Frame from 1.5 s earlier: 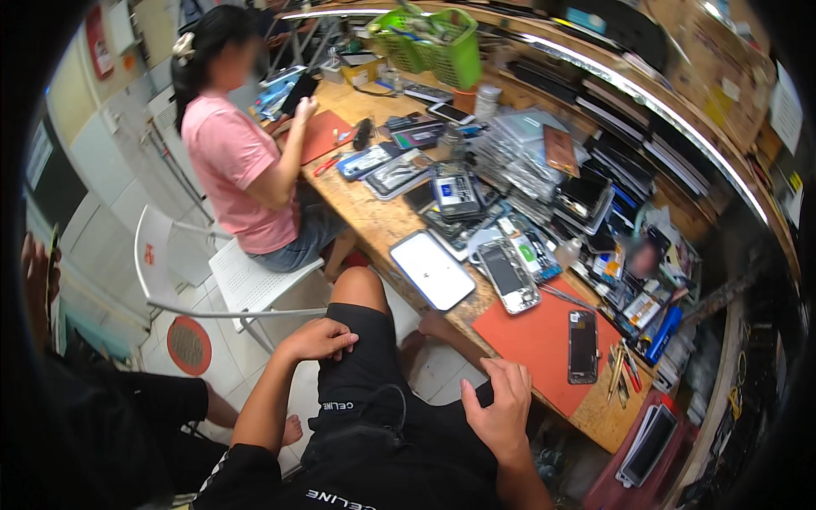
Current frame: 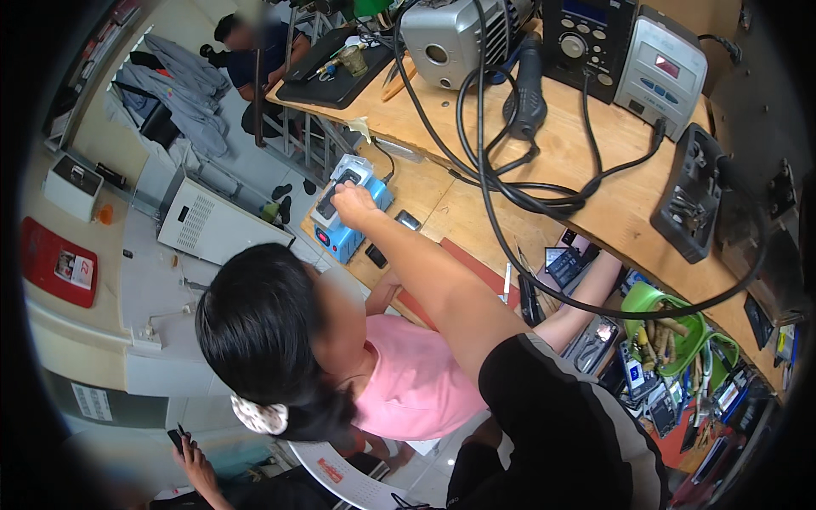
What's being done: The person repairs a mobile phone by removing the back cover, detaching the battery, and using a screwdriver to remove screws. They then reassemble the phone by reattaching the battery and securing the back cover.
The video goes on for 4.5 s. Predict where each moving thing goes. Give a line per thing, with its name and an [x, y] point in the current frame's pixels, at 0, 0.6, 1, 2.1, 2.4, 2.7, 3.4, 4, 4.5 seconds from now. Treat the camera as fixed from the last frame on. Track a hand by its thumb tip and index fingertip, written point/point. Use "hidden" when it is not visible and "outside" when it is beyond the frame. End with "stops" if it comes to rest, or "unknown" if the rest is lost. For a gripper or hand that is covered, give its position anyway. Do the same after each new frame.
phone screen with grey patch: [335, 199] [336, 201] [338, 201] [349, 198] [349, 197] [351, 194] [350, 198] [349, 195] hidden
left hand: [187, 446]/[173, 434] [195, 391]/[195, 378] [196, 390]/[194, 378] [210, 398]/[208, 391] [212, 398]/[212, 393] [216, 394]/[216, 390] [221, 384]/[221, 383] [222, 376]/[224, 378] [234, 367]/[235, 370]
right hand: [342, 209]/[340, 210] [340, 205]/[341, 203] [340, 215]/[331, 205] [346, 213]/[349, 213] [347, 214]/[348, 212] [351, 210]/[350, 209] [361, 202]/[352, 184] [369, 201]/[346, 176] [354, 178]/[344, 176]

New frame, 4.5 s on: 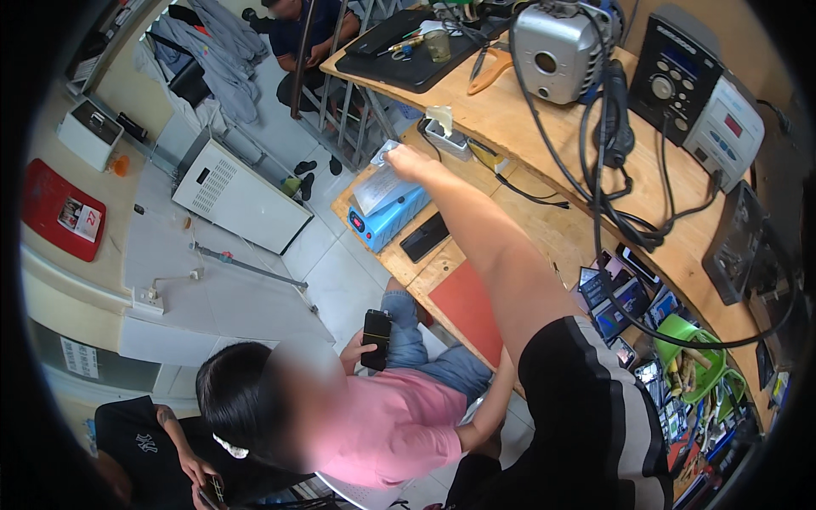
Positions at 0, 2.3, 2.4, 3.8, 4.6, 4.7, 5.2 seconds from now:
flat metal pry blade: hidden [679, 464] [680, 464] [684, 470] [634, 502] [638, 497] [654, 473]
left hand: [237, 343]/[238, 346] [624, 480]/[643, 463] [625, 480]/[643, 462] [624, 473]/[637, 467] [632, 503]/[633, 499] [633, 498]/[633, 495] [643, 467]/[653, 461]
right hand: [397, 165]/[385, 161] [679, 470]/[684, 466] [680, 470]/[684, 466] [687, 471]/[690, 470] [638, 505]/[650, 491] [630, 502]/[643, 491] [652, 480]/[659, 471]

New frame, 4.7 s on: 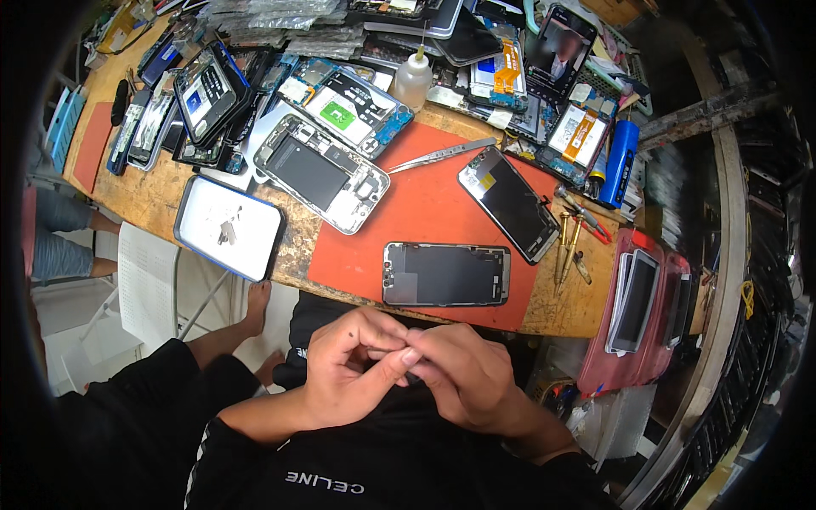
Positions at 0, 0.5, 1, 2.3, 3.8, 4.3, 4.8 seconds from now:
flat metal pry blade: [417, 347] [446, 271] [432, 259] [429, 276] [426, 269] stops
left hand: [409, 353]/[395, 343] [388, 264]/[396, 237] [375, 259]/[387, 245] [397, 320]/[350, 216] [399, 323]/[362, 218] stops
right hand: [414, 364]/[409, 325] [465, 293]/[453, 262] [448, 278]/[445, 256] [450, 289]/[438, 273] [446, 288]/[439, 263] stops

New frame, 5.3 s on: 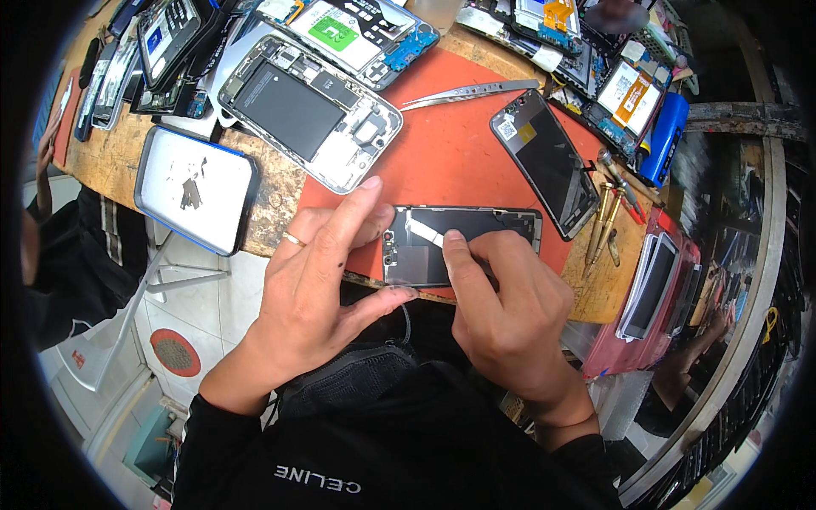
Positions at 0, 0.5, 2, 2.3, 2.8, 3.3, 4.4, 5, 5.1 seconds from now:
flat metal pry blade: [441, 241] [440, 238] [445, 260] [437, 263] [438, 261] [435, 262] [434, 256] [436, 246] [438, 247]
right hand: [467, 266]/[457, 238] [454, 262]/[458, 236] [462, 288]/[463, 259] [452, 291]/[459, 266] [462, 289]/[454, 257] [463, 296]/[448, 256] [446, 278]/[450, 255] [448, 271]/[450, 243] [449, 274]/[451, 245]

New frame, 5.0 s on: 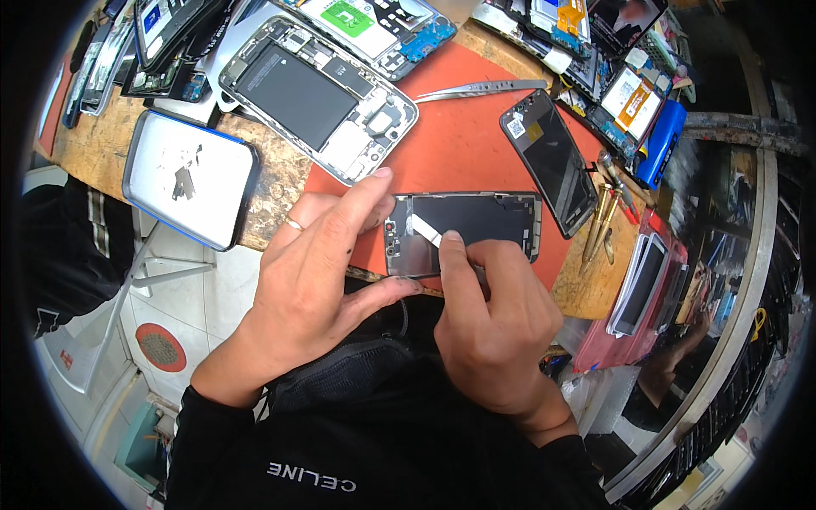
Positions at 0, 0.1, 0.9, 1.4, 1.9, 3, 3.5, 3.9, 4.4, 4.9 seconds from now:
flat metal pry blade: [439, 241] [440, 242] [439, 253] [438, 245] [436, 238] [483, 221] [520, 241] stops
needle-tip squeeze bottle: [456, 9] [456, 9] [456, 9] [456, 9] [456, 9] [456, 9] [456, 9] [560, 68] [499, 300] [494, 295]
right hand: [451, 267]/[455, 239] [452, 270]/[456, 241] [454, 278]/[455, 248] [452, 271]/[453, 239] [451, 266]/[452, 234] [495, 245]/[496, 214] [438, 24]/outside [514, 80]/[567, 34] [479, 323]/[489, 281] [477, 313]/[484, 272]

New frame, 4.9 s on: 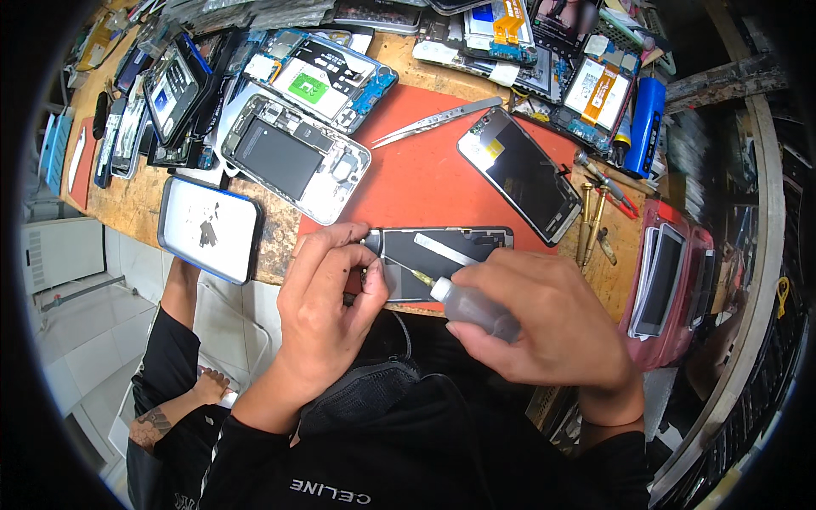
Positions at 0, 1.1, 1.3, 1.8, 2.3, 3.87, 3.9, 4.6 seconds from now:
flat metal pry blade: [463, 259] [452, 250] [462, 249] [441, 265] [411, 253] [396, 248] [396, 247] [395, 241]
needle-tip squeeze bottle: [477, 309] [387, 33] stops
left hand: [368, 265]/[364, 256] [378, 264]/[373, 255] [378, 266]/[373, 256] [378, 266]/[373, 255] [379, 274]/[376, 259] [372, 277]/[370, 264] [372, 276]/[370, 263] [382, 283]/[358, 245]
right hand: [463, 328]/[464, 288] [457, 233]/[471, 217] [465, 259]/[475, 249] [462, 291]/[453, 264] [434, 274]/[426, 251] [418, 270]/[403, 246] [418, 269]/[402, 245] [413, 267]/[406, 239]

